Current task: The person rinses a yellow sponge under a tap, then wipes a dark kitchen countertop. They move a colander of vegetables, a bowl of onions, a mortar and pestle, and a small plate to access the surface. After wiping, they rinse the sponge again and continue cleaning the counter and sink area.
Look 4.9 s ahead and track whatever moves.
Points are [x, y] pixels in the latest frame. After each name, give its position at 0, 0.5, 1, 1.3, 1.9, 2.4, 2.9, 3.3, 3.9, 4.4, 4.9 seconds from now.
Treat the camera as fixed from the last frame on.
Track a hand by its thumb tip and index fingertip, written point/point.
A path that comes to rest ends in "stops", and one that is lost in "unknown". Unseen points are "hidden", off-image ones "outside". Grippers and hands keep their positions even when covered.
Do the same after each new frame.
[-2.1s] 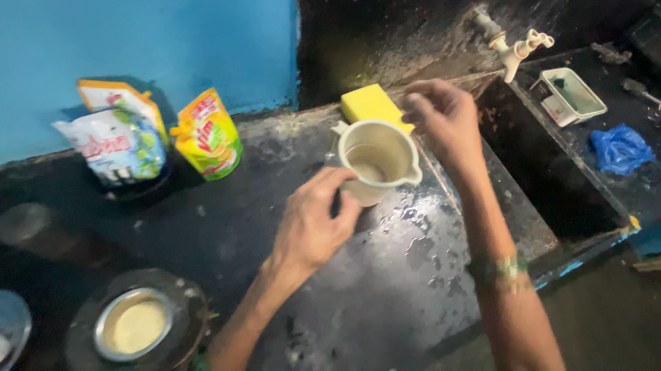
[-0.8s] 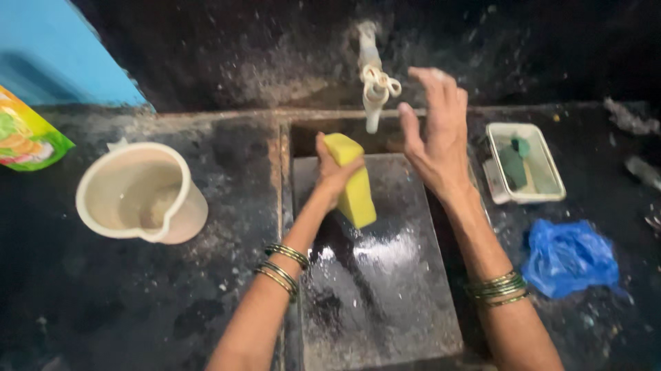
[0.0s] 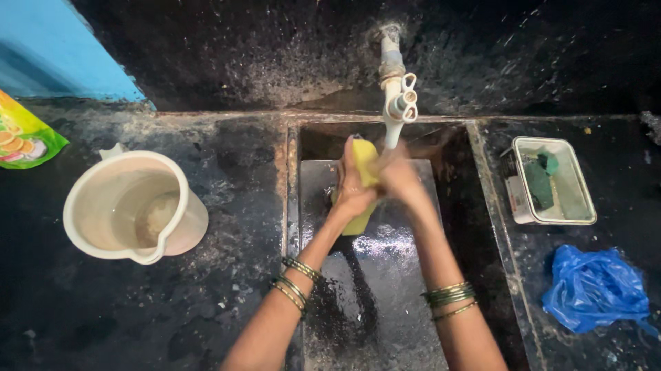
yellow sponge: [362, 183] [379, 204] [365, 214] [367, 205] [369, 216] [377, 218] [372, 225] [368, 219] [377, 208] [375, 216] [375, 221]
left hand: [385, 186]/[348, 139] [381, 217]/[366, 174] [370, 197]/[359, 181] [381, 212]/[374, 182] [357, 181]/[348, 191] [362, 191]/[383, 197] [363, 197]/[364, 212] [366, 190]/[372, 193] [388, 212]/[360, 170] [364, 186]/[389, 197] [368, 194]/[374, 205]
right hand: [367, 149]/[380, 125] [383, 203]/[399, 168] [373, 248]/[373, 218] [357, 185]/[367, 178] [371, 215]/[376, 176] [378, 204]/[388, 186] [384, 194]/[370, 204] [366, 236]/[365, 221] [370, 189]/[379, 174] [375, 196]/[383, 184] [385, 186]/[377, 197]

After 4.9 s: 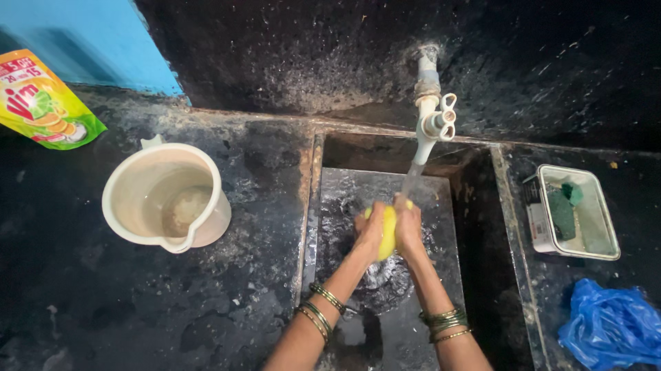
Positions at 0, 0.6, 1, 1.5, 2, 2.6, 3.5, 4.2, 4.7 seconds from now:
yellow sponge: [386, 229] [394, 212] [391, 204] [391, 204] [396, 218] [385, 234] [380, 225] [391, 214] [394, 230]
white tap handle: [447, 117] [447, 117] [425, 106] [428, 98] [427, 105] stops
left hand: [381, 202]/[386, 213] [392, 183]/[398, 182] [394, 189]/[380, 167] [393, 190]/[379, 167] [386, 208]/[387, 185] [373, 194]/[388, 205] [377, 196]/[392, 201] [386, 195]/[390, 201] [389, 209]/[391, 218]
right hand: [399, 194]/[390, 205] [400, 212]/[390, 200] [437, 132]/[409, 104] [403, 88]/[431, 90] [421, 181]/[433, 161] [381, 225]/[403, 204] [385, 206]/[389, 198] [407, 197]/[398, 208] [404, 202]/[390, 208]

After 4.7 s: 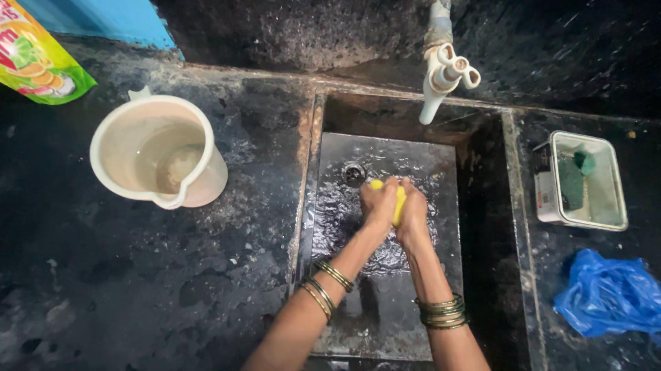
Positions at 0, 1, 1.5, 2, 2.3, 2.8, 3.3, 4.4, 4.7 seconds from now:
yellow sponge: [397, 202] [413, 190] [408, 200] [446, 181] [362, 190] [167, 263] outside outside outside
left hand: [392, 181]/[393, 190] [412, 159]/[410, 169] [420, 172]/[415, 182] [410, 192]/[400, 129] [333, 211]/[323, 155] [150, 274]/[141, 224] outside outside outside
right hand: [408, 174]/[394, 180] [433, 158]/[423, 173] [429, 170]/[409, 171] [429, 209]/[510, 153] [345, 231]/[395, 179] [178, 298]/[193, 258] outside outside outside

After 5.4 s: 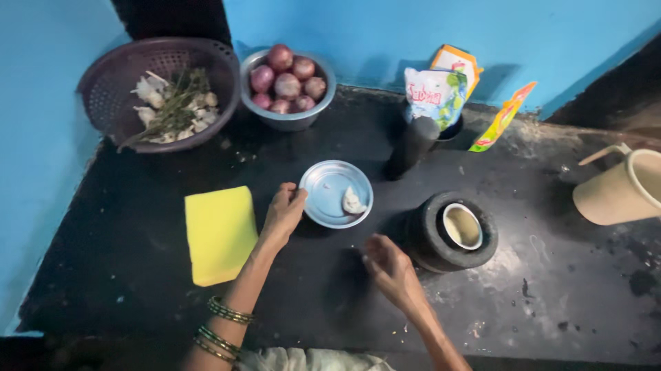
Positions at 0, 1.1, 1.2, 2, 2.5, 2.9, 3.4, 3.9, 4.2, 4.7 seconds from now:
yellow sponge: [221, 234] [221, 234] [221, 234] [221, 234] [221, 234] [221, 234] [221, 234] [221, 234] [221, 234] [192, 252]
small steel plate: [336, 194] [357, 199] stops
steel bowl of onions: [287, 87] [287, 87] [287, 87] [339, 112] [351, 115] stops
purple colander of vegetables: [159, 95] [159, 95] [159, 95] [159, 95] [159, 95] [162, 110] [297, 72] [333, 80] [340, 95] [338, 91]
left hand: [304, 188]/[298, 183] [299, 159]/[300, 159] [270, 143]/[272, 143] [298, 124]/[296, 121] [235, 145]/[240, 146] [185, 156]/[191, 157] [280, 127]/[291, 129] [300, 128]/[315, 130] [313, 141]/[323, 145] [189, 195]/[185, 181]
right hand: [369, 259]/[373, 239] [314, 215]/[311, 214] [309, 169]/[310, 159] [375, 120]/[371, 115] [265, 121]/[270, 104] [214, 130]/[233, 127] [335, 120]/[353, 123] [356, 135]/[371, 137] [357, 151]/[347, 144] [202, 247]/[204, 213]

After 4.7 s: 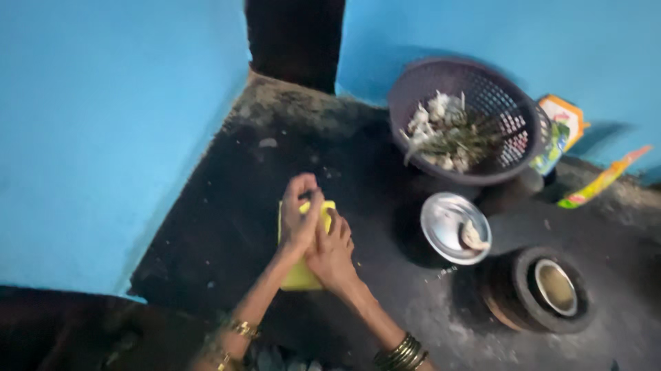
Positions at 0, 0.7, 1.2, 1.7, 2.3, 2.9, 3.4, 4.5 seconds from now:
yellow sponge: [305, 245] [366, 166] [316, 99] [261, 68] [304, 147] [303, 133] [216, 223] [296, 271]
left hand: [318, 190]/[311, 176] [376, 184]/[387, 152] [338, 104]/[330, 73] [278, 56]/[260, 39] [334, 167]/[322, 141] [329, 146]/[319, 114] [265, 208]/[245, 199] [304, 215]/[290, 211]
right hand: [306, 241]/[317, 210] [382, 186]/[385, 162] [336, 116]/[337, 101] [270, 83]/[276, 71] [312, 184]/[322, 165] [295, 180]/[306, 160] [212, 241]/[207, 220] [300, 250]/[287, 232]

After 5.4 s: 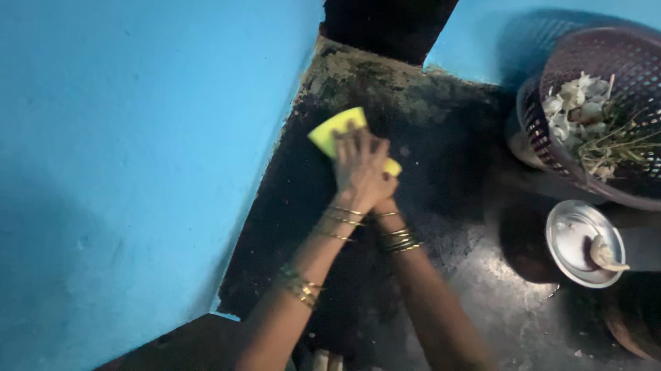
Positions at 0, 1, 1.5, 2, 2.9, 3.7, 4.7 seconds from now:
yellow sponge: [351, 146] [405, 153] [413, 258] outside [324, 167] [515, 348] [559, 340]
left hand: [389, 179]/[385, 140] [425, 164]/[413, 135] [428, 280]/[420, 256] outside/[522, 327] [337, 188]/[337, 170] [515, 337]/[498, 351] [490, 116]/[494, 119]
right hand: [357, 173]/[351, 164] [382, 169]/[389, 133] [408, 283]/[399, 254] outside/[496, 357] [312, 191]/[316, 169] [516, 357]/[502, 349] [659, 174]/[633, 178]

